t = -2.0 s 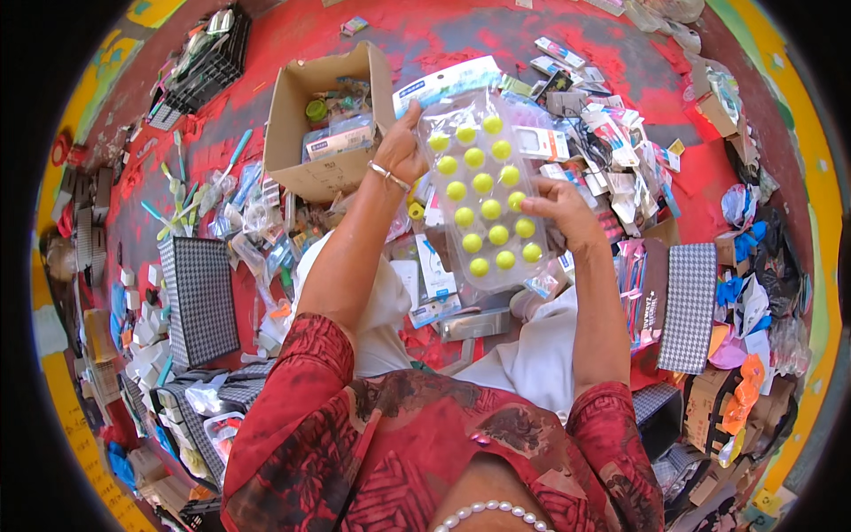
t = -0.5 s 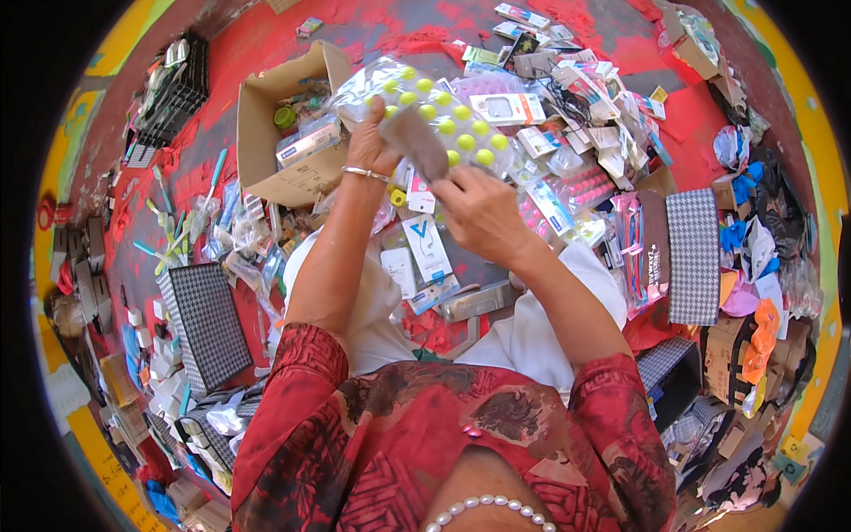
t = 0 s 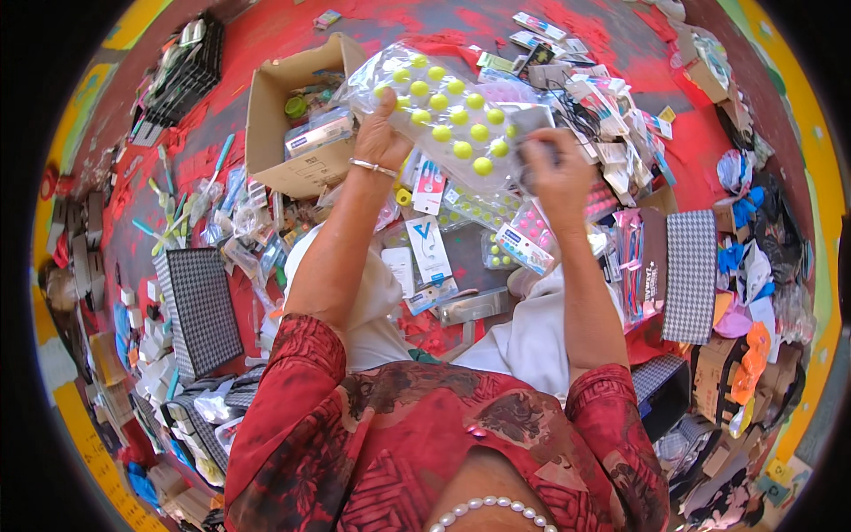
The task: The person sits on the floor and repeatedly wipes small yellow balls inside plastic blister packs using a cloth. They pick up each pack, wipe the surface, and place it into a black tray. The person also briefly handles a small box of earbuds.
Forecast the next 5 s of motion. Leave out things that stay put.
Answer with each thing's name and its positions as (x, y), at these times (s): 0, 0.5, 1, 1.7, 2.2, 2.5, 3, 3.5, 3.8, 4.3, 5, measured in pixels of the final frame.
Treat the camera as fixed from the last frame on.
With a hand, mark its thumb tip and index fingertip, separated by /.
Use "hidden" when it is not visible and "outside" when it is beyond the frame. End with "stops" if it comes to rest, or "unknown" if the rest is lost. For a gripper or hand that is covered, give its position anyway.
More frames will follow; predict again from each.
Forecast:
blister pack of yellow balls: (441, 114) (443, 110) (436, 109) (479, 161) (480, 167) (484, 164) (447, 130) (436, 127) (420, 111) (418, 114) (439, 136)
gray cloth: (535, 140) (532, 201) (531, 127) (485, 143) (464, 164) (452, 160) (579, 150) (515, 205) (465, 141) (511, 132) hidden
left hand: (389, 89)/(406, 83) (385, 87)/(402, 78) (386, 88)/(434, 79) (456, 169)/(481, 155) (443, 134)/(470, 138) (439, 121)/(477, 134) (423, 112)/(444, 110) (412, 106)/(429, 101) (404, 101)/(419, 90) (401, 104)/(420, 94) (413, 121)/(438, 120)
right hand: (536, 148)/(539, 142) (528, 139)/(515, 144) (486, 182)/(470, 151) (497, 155)/(489, 127) (466, 154)/(466, 136) (457, 168)/(451, 155) (578, 147)/(576, 139) (504, 224)/(503, 212) (457, 205)/(452, 197) (497, 166)/(500, 152) (591, 112)/(595, 117)

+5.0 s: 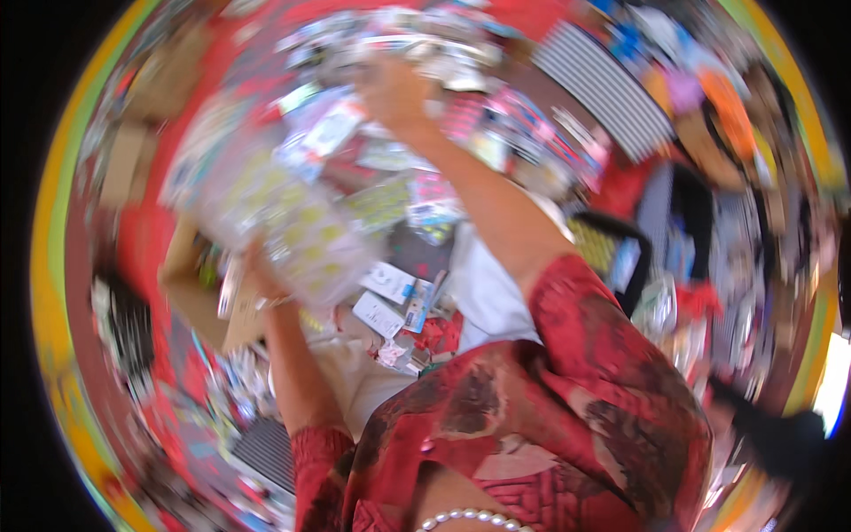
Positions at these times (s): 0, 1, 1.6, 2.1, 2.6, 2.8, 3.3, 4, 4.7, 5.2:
blister pack of yellow balls: (279, 219) (216, 140) (676, 194) (650, 340) (612, 330) (605, 326) (599, 305) stops
gray cloth: hidden (318, 264) (451, 206) (235, 216) (243, 248) (257, 251) (271, 262) (293, 226) hidden hidden
left hand: (251, 233)/(269, 209) (296, 131)/(327, 152) (477, 130)/(484, 146) (223, 171)/(240, 164) (226, 212)/(242, 202) (240, 216)/(255, 208) (233, 235)/(247, 219) (254, 225)/(262, 205) (263, 230)/(282, 216) (268, 242)/(290, 233)
right hand: (349, 78)/(362, 74) (417, 63)/(362, 65) (703, 222)/(692, 213) (609, 326)/(605, 329) (576, 337)/(573, 340) (571, 334)/(566, 339) (556, 319)/(560, 309) (283, 238)/(276, 208) (379, 207)/(387, 194) (384, 202)/(381, 189)

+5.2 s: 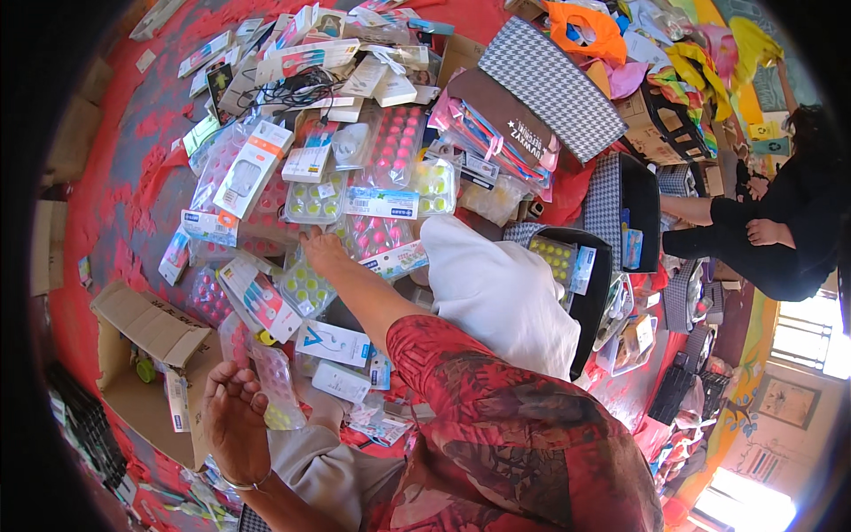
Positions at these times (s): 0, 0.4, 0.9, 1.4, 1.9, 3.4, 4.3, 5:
blister pack of yellow balls: (311, 282) (323, 311) (220, 266) (244, 377) (224, 351) hidden hidden hidden
gray cloth: hidden hidden (299, 267) (332, 346) (290, 216) (237, 295) (236, 240) (234, 334)
left hand: (209, 396)/(227, 365) (219, 380)/(233, 355) (181, 357)/(185, 333) (193, 366)/(217, 303) (193, 356)/(213, 312) unknown
right hand: (313, 252)/(306, 236) (319, 276)/(315, 271) (267, 231)/(263, 208) (266, 290)/(264, 271) (313, 139)/(316, 128) (243, 358)/(231, 329) (217, 288)/(221, 246) (245, 351)/(225, 323)

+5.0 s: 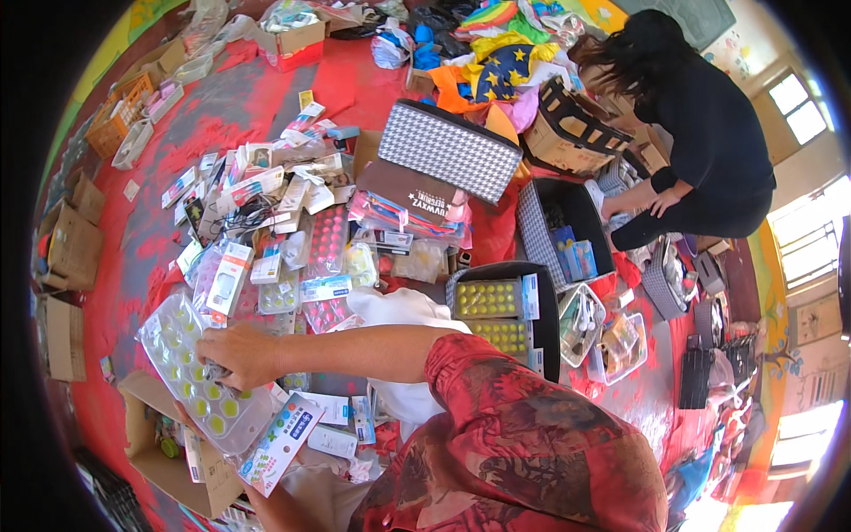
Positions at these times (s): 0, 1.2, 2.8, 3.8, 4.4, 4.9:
blister pack of yellow balls: hidden (235, 354) (219, 308) (268, 392) (258, 379) (274, 387)
gray cloth: (217, 368) (240, 353) (274, 284) (225, 280) (229, 360) (239, 335)
right hand: (224, 380)/(211, 361) (222, 409)/(202, 392) (223, 265)/(229, 266) (231, 286)/(228, 263) (246, 419)/(236, 402) (217, 380)/(201, 357)

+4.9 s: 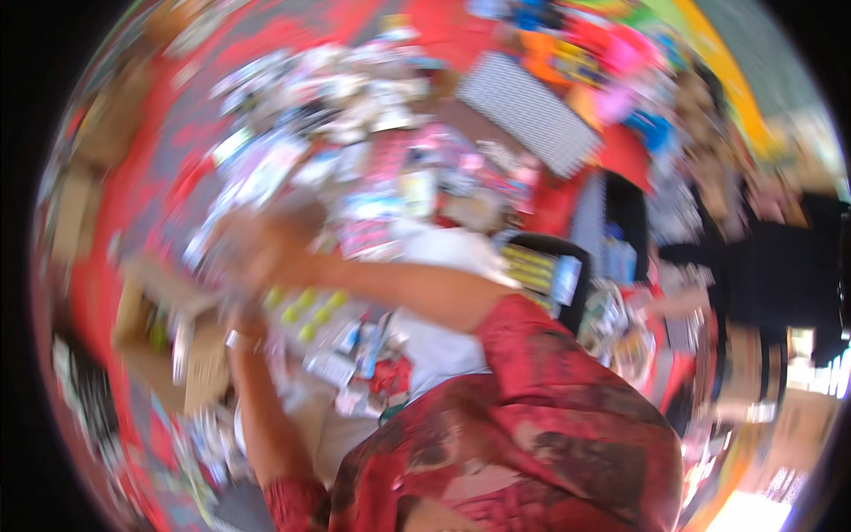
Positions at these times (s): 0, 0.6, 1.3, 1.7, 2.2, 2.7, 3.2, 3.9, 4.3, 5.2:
blister pack of yellow balls: (293, 295) (282, 261) (253, 258) (287, 277) (207, 287) (233, 289) (450, 69) (604, 345) (554, 304) (492, 333)
gray cloth: (277, 229) (252, 228) (296, 195) (300, 176) (250, 263) (351, 214) (500, 162) (599, 374) (553, 335) (482, 358)
left hand: (229, 268)/(248, 255) (224, 259)/(247, 249) (187, 272)/(218, 236) (249, 280)/(253, 242) (186, 287)/(202, 268) (205, 276)/(215, 258) (192, 255)/(200, 237) (218, 316)/(224, 304) (214, 332)/(218, 320) (221, 348)/(229, 338)
right hand: (236, 273)/(226, 244) (240, 310)/(226, 288) (286, 161)/(293, 160) (281, 146)/(294, 153) (247, 266)/(252, 228) (243, 297)/(240, 265) (522, 101)/(511, 91) (622, 347)/(617, 345) (572, 314)/(565, 315) (496, 348)/(489, 348)

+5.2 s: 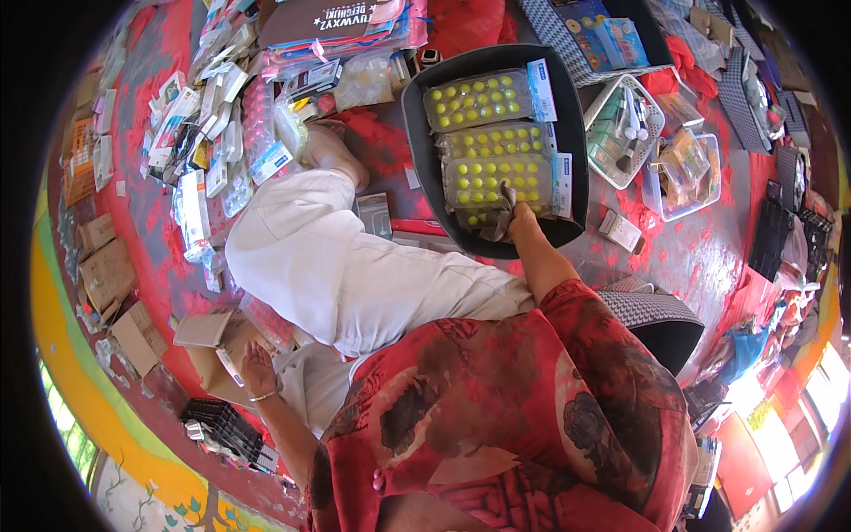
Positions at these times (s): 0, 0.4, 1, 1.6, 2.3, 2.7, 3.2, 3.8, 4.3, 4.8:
blister pack of yellow balls: (503, 182) (496, 158) (507, 143) hidden hidden hidden hidden hidden hidden hidden
blister pack of yellow balls: hidden hidden hidden (213, 233) (228, 191) (170, 241) (143, 330) (172, 339) (190, 317) (183, 327)
gray cloth: (501, 215) (502, 187) (535, 171) (250, 16) hidden hidden (196, 260) (161, 309) (125, 266) (177, 327)
left hand: (243, 352)/(247, 340) (246, 348)/(250, 337) (254, 339)/(259, 327) (214, 319)/(216, 309) (195, 349)/(193, 336) (190, 342)/(188, 327) (175, 356)/(169, 323) (176, 340)/(172, 318) (186, 317)/(185, 296) (182, 332)/(181, 313)
right hand: (513, 198)/(506, 201) (522, 173)/(514, 173) (534, 147)/(533, 154) outside/(224, 10) (256, 176)/(259, 169) (166, 175)/(173, 164) (160, 252)/(160, 251) (155, 313)/(149, 307) (128, 287)/(121, 269) (186, 332)/(179, 334)

